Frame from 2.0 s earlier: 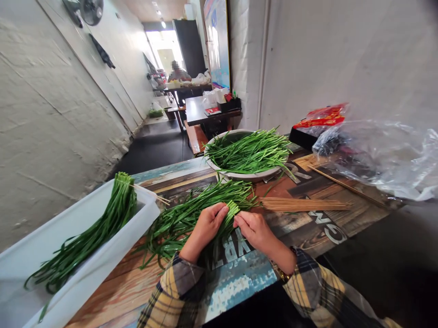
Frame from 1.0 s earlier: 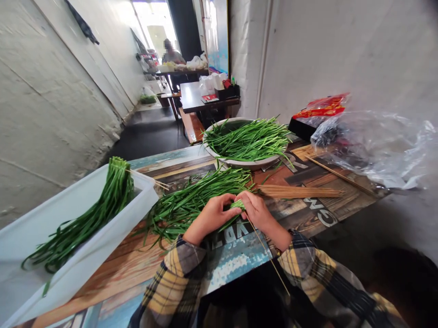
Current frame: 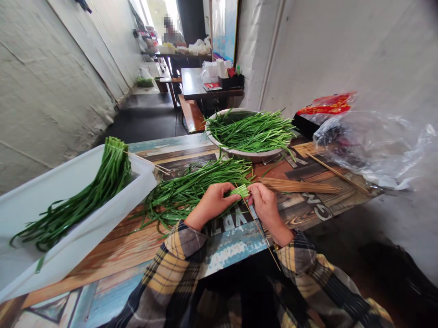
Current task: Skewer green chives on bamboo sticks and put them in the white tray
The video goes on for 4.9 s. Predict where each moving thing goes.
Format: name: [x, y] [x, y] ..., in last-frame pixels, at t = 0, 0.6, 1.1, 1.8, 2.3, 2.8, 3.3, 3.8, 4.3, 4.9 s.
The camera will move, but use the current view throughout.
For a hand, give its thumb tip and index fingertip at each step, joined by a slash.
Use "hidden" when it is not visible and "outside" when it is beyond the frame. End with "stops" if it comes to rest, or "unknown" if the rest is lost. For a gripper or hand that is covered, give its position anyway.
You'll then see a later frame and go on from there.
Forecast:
bamboo skewer: [264, 234] [263, 236] [263, 239] [272, 260] [273, 262] [273, 262] [273, 259] [273, 258] [273, 256] [270, 266]
small bunch of green chives: [236, 194] [236, 195] [238, 196] [234, 223] [235, 222] [235, 222] [234, 220] [236, 218] [239, 215] [240, 218]
left hand: [239, 196]/[237, 197] [239, 197]/[237, 196] [241, 199]/[240, 193] [223, 182]/[225, 180] [221, 187]/[221, 183] [220, 195]/[227, 181] [232, 191]/[235, 189] [237, 187]/[237, 192] [238, 192]/[243, 197] [238, 192]/[241, 194]
right hand: [253, 186]/[248, 193] [267, 192]/[270, 189] [258, 192]/[256, 182] [248, 212]/[248, 215] [248, 210]/[247, 214] [248, 209]/[247, 213] [249, 208]/[247, 211] [249, 206]/[248, 208] [252, 204]/[250, 204] [255, 198]/[254, 196]

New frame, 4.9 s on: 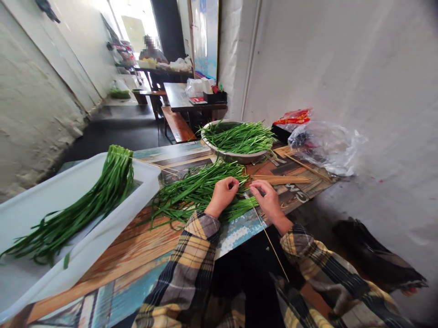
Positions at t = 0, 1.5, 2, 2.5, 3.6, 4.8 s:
bamboo skewer: [270, 240] hidden [260, 232] [268, 247] [269, 230] [271, 230]

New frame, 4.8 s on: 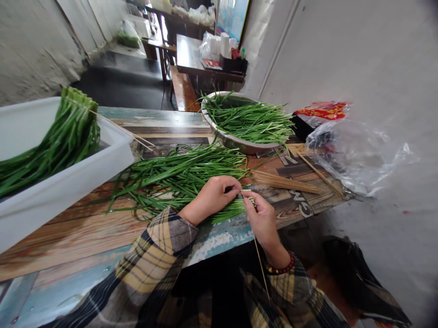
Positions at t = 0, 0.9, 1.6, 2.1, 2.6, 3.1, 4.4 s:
left hand: [237, 189]/[241, 194] [236, 191]/[241, 195] [237, 191]/[240, 197] [238, 196]/[239, 202] [230, 183]/[233, 186] [231, 194]/[232, 192] [235, 192]/[238, 195]
right hand: [245, 200]/[240, 195] [245, 200]/[241, 195] [245, 201]/[247, 186] [245, 200]/[246, 192] [244, 200]/[243, 196] stops

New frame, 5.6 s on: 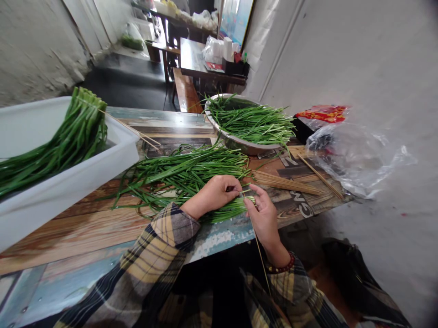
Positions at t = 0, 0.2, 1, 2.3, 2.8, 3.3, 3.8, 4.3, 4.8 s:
left hand: [237, 192]/[241, 196] [238, 194]/[241, 198] [229, 185]/[230, 186] [237, 191]/[240, 194] stops
right hand: [246, 199]/[249, 187] [245, 199]/[247, 189] [244, 199]/[246, 195] [245, 199]/[243, 195] stops

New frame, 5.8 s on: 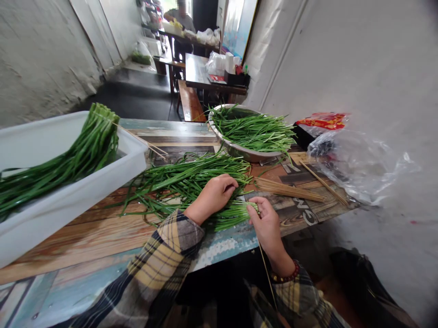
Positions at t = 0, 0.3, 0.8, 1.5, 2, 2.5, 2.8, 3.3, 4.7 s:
left hand: [234, 188]/[239, 190] [234, 197]/[237, 192] [226, 191]/[239, 190] [242, 194]/[247, 197] [241, 191]/[245, 194] [244, 196]/[246, 199] [243, 196]/[248, 199] [243, 196]/[248, 198] [237, 186]/[242, 188]

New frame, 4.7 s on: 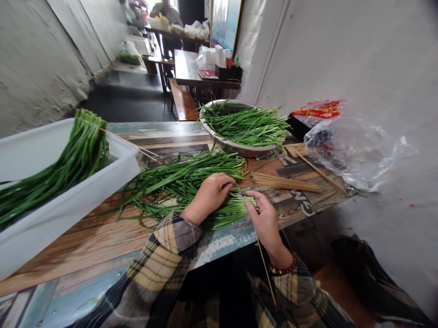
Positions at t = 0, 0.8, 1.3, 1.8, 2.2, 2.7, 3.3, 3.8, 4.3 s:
left hand: [232, 184]/[237, 185] [235, 189]/[232, 194] [236, 193]/[241, 195] stops

